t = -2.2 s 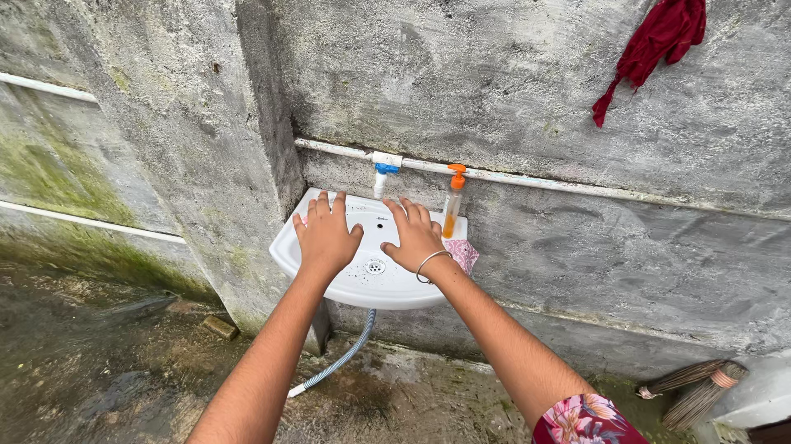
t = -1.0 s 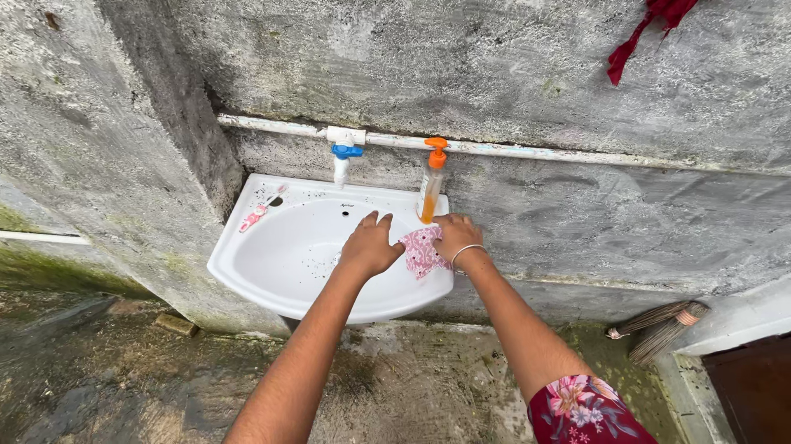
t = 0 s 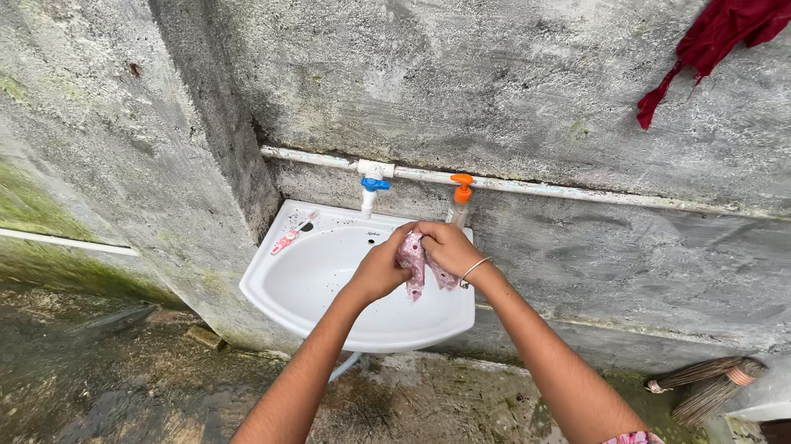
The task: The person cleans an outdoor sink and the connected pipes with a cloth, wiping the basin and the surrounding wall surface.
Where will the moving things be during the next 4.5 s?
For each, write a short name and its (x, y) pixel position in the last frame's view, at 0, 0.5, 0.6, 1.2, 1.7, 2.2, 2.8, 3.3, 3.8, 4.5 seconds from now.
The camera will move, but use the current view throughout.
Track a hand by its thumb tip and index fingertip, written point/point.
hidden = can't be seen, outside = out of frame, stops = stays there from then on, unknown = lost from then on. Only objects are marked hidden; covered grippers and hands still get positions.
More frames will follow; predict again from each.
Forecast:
pink floral cloth: (420, 261) (396, 241) (411, 238) (471, 239) (456, 225) (470, 183) (460, 189) stops
left hand: (410, 275)/(411, 228) (361, 230)/(370, 229) (375, 244)/(385, 245) (421, 235)/(430, 227) (454, 232)/(452, 221) (448, 183)/(458, 167) (427, 193)/(425, 172) (388, 219)/(391, 206) (293, 259)/(289, 231) (288, 256)/(292, 241)
right hand: (423, 240)/(419, 239) (418, 245)/(415, 239) (437, 236)/(425, 222) (510, 236)/(505, 235) (476, 202)/(467, 203) (487, 175)/(489, 170) (498, 198)/(495, 188) (405, 213)/(398, 203) (316, 257)/(305, 241) (307, 261)/(302, 236)

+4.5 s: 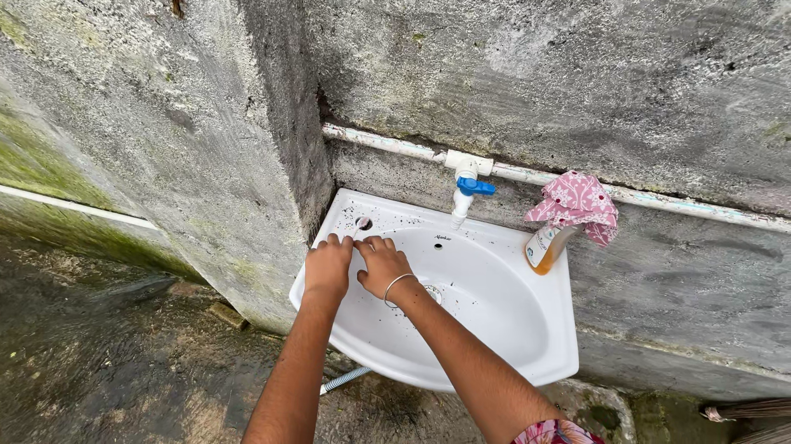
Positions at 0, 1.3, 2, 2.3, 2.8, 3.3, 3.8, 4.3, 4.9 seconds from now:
pink floral cloth: (576, 205) (576, 205) (578, 206) (538, 284) (538, 310) stops
pink and white toothbrush: (344, 243) (511, 241) (480, 258) (487, 275) (502, 281) (529, 231) (536, 224) (536, 222) (517, 233)
left hand: (339, 265)/(344, 247) (508, 242)/(504, 237) (474, 237)/(486, 239) (487, 253)/(493, 261) (508, 268)/(514, 259) (537, 226)/(533, 215) (537, 223)/(538, 213) (537, 224)/(538, 212) (522, 227)/(524, 218)
right hand: (364, 275)/(357, 242) (518, 257)/(505, 264) (604, 222)/(604, 215) (595, 273)/(589, 264) (590, 297)/(576, 283) (600, 214)/(587, 186) (585, 217)/(575, 190) (597, 221)/(587, 190) (584, 232)/(583, 203)

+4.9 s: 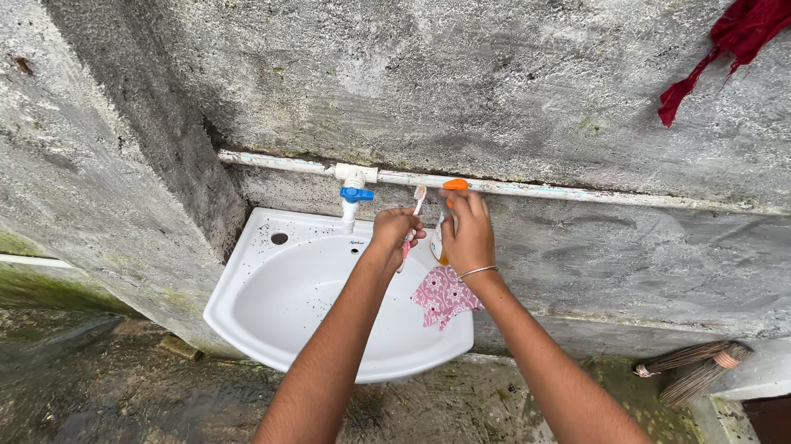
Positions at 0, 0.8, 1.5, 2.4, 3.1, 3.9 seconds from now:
pink and white toothbrush: (412, 227) (383, 227) (386, 218) (384, 214) (385, 216) (380, 227)
left hand: (416, 221)/(419, 213) (330, 232)/(327, 220) (320, 219)/(325, 214) (340, 190)/(345, 187) (327, 213)/(348, 185) (318, 199)/(344, 203)
right hand: (450, 219)/(443, 194) (391, 234)/(386, 224) (389, 220)/(379, 215) (386, 221)/(379, 215) (386, 223)/(381, 216) (388, 229)/(382, 224)

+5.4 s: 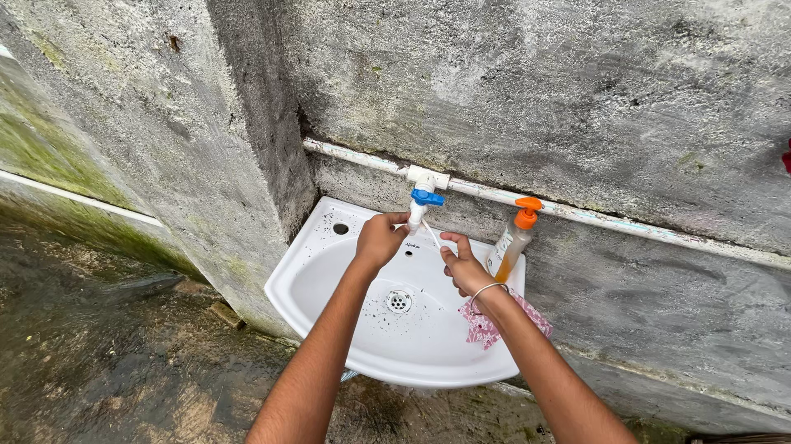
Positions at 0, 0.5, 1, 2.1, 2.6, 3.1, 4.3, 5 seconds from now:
pink and white toothbrush: (439, 248) (435, 249) (439, 246) (425, 245) (432, 233) (433, 246) (427, 233) (422, 235)
left hand: (408, 229)/(410, 215) (413, 223)/(407, 221) (413, 222)/(407, 221) (412, 222)/(407, 221) (414, 222)/(405, 213) (414, 224)/(415, 189) stops
right hand: (445, 252)/(442, 245) (429, 246)/(424, 241) (440, 252)/(437, 246) (418, 267)/(430, 237) (425, 237)/(437, 220) (425, 254)/(437, 235) (424, 237)/(436, 219) (421, 262)/(426, 231)

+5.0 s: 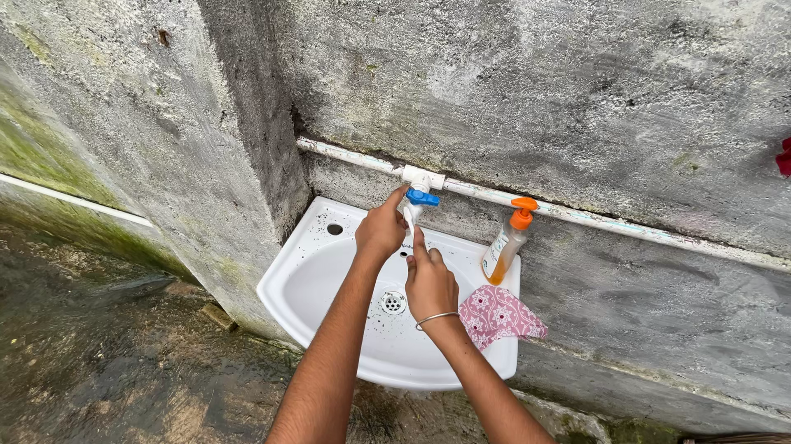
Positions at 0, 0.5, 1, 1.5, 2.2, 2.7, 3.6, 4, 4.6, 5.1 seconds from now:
pink and white toothbrush: (414, 234) (426, 230) (435, 213) (425, 217) (417, 218) (433, 228) (424, 237) (439, 233) (435, 239) (426, 232)
right hand: (413, 261)/(418, 229) (442, 249)/(423, 218) (453, 228)/(425, 202) (421, 228)/(424, 210) (417, 229)/(426, 210) (429, 242)/(436, 223) (424, 239)/(416, 233) (437, 237)/(430, 229) (433, 245)/(426, 236) (428, 228)/(413, 223)

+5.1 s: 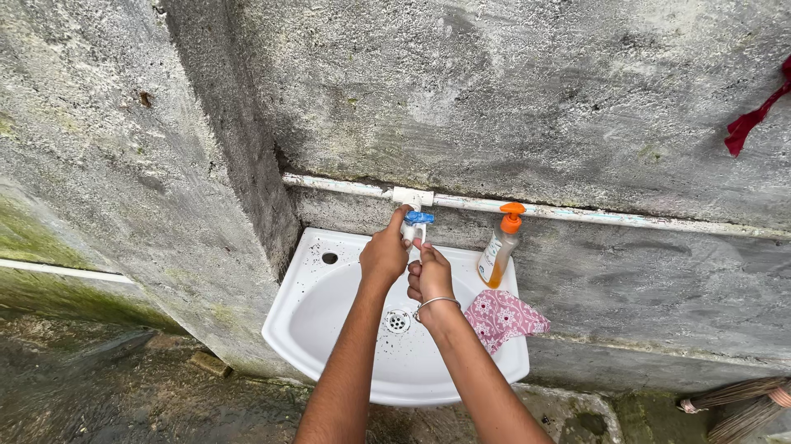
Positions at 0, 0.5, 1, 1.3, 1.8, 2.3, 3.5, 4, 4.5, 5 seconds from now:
pink and white toothbrush: (424, 248) (434, 252) (418, 226) (426, 233) (416, 237) (412, 238) (432, 233) (441, 233) (454, 204) (437, 208)
left hand: (401, 244)/(406, 209) (401, 243)/(406, 208) (403, 240)/(406, 209) (405, 242)/(402, 208) (405, 243)/(399, 214) (406, 240)/(392, 212) (406, 242)/(394, 214) (404, 241)/(393, 213) (412, 212)/(403, 213) (405, 210)/(398, 209)
right hand: (426, 244)/(411, 241) (441, 245)/(417, 242) (430, 225)/(404, 225) (425, 252)/(431, 230) (417, 248)/(420, 226) (420, 252)/(414, 227) (435, 239)/(433, 232) (443, 239)/(440, 230) (453, 211)/(457, 206) (443, 213)/(440, 218)

